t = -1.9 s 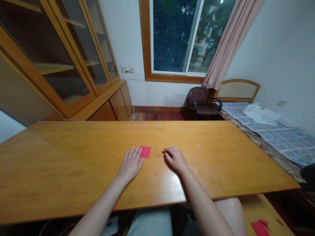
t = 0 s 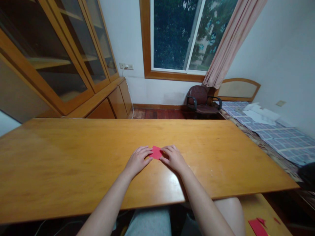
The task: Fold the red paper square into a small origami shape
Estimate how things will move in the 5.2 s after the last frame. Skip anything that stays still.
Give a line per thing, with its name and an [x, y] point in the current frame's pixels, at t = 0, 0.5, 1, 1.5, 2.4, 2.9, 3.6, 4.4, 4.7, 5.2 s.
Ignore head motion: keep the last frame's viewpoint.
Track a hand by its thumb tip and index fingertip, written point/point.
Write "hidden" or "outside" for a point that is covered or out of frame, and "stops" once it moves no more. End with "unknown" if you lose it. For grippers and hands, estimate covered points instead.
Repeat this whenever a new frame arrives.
red origami paper: [157, 153] [156, 153] [156, 154] [156, 154] [157, 153] [156, 154] [158, 151] [157, 146] stops
left hand: [151, 157]/[153, 153] [152, 157]/[154, 152] [153, 160]/[154, 152] [153, 160]/[154, 152] [152, 157]/[154, 153] [154, 162]/[155, 152] [154, 156]/[156, 153] [156, 149]/[155, 150] [157, 151]/[154, 145] [154, 150]/[154, 145]
right hand: [160, 159]/[160, 151] [159, 161]/[160, 151] [159, 162]/[159, 151] [159, 160]/[160, 151] [160, 158]/[159, 152] [163, 156]/[159, 154] [163, 156]/[160, 152] [160, 148]/[161, 142] [161, 148]/[162, 143] [159, 150]/[160, 149]

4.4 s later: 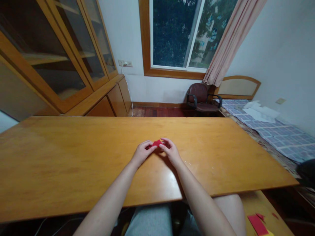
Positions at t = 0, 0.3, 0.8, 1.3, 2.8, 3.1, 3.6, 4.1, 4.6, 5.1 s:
red origami paper: [157, 144] [156, 145] [156, 143] [157, 144] [158, 144] [158, 144] [158, 144] [158, 145] [158, 146] [157, 151]
right hand: [160, 145]/[161, 140] [161, 146]/[162, 141] [160, 147]/[160, 147] [163, 147]/[161, 147] [161, 148]/[158, 145] [161, 148]/[159, 146] [161, 146]/[161, 147] [161, 147]/[163, 143] [161, 147]/[163, 140] [158, 151]/[158, 144]

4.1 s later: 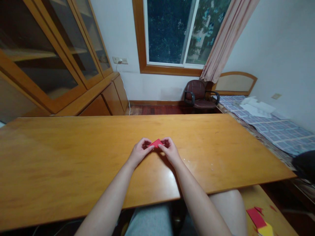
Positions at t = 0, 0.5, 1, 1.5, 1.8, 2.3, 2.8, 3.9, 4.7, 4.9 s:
red origami paper: [157, 144] [156, 144] [155, 150] [158, 149] [158, 147] stops
left hand: [153, 147]/[151, 144] [153, 147]/[154, 144] [153, 146]/[153, 147] [154, 148]/[152, 151] [153, 147]/[152, 149] [152, 146]/[152, 148] [152, 146]/[155, 146] [153, 147]/[154, 149] stops

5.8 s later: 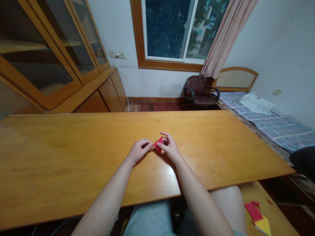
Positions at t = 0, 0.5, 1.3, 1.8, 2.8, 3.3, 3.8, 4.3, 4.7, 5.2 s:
left hand: [152, 145]/[152, 148] [153, 145]/[154, 143] [153, 145]/[156, 142] [153, 145]/[156, 142] [153, 146]/[153, 148] stops
right hand: [158, 144]/[161, 134] [160, 142]/[163, 133] [161, 141]/[164, 132] [161, 141]/[164, 133] [158, 143]/[161, 134] [159, 143]/[163, 133] [163, 139]/[167, 132] [161, 140]/[165, 132] stops

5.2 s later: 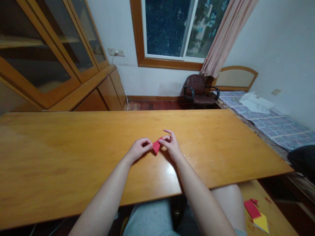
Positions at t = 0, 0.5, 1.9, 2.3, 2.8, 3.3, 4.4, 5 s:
red origami paper: [157, 146] [157, 145] [154, 139] [153, 138] [154, 138] [148, 134] [153, 136] [156, 140]
left hand: [153, 146]/[151, 148] [152, 145]/[151, 147] [150, 141]/[149, 143] [150, 140]/[148, 142] [149, 140]/[148, 142] [143, 136]/[142, 138] [148, 139]/[147, 141] [151, 142]/[150, 144]
right hand: [160, 141]/[165, 131] [162, 139]/[167, 131] [159, 140]/[163, 130] [157, 143]/[161, 131] [155, 145]/[159, 132] [157, 143]/[161, 136] [155, 144]/[159, 134] [158, 141]/[157, 143]

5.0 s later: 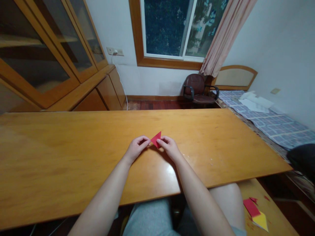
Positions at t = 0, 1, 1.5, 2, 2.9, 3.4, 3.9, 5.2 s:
red origami paper: [156, 140] [156, 140] [151, 147] [152, 144] [154, 146] [154, 143] [154, 147] [151, 144]
right hand: [157, 140]/[157, 142] [157, 141]/[156, 142] [153, 147]/[153, 150] [156, 142]/[155, 145] [157, 143]/[156, 146] [158, 141]/[157, 143] [156, 145]/[155, 146] [156, 142]/[155, 144]

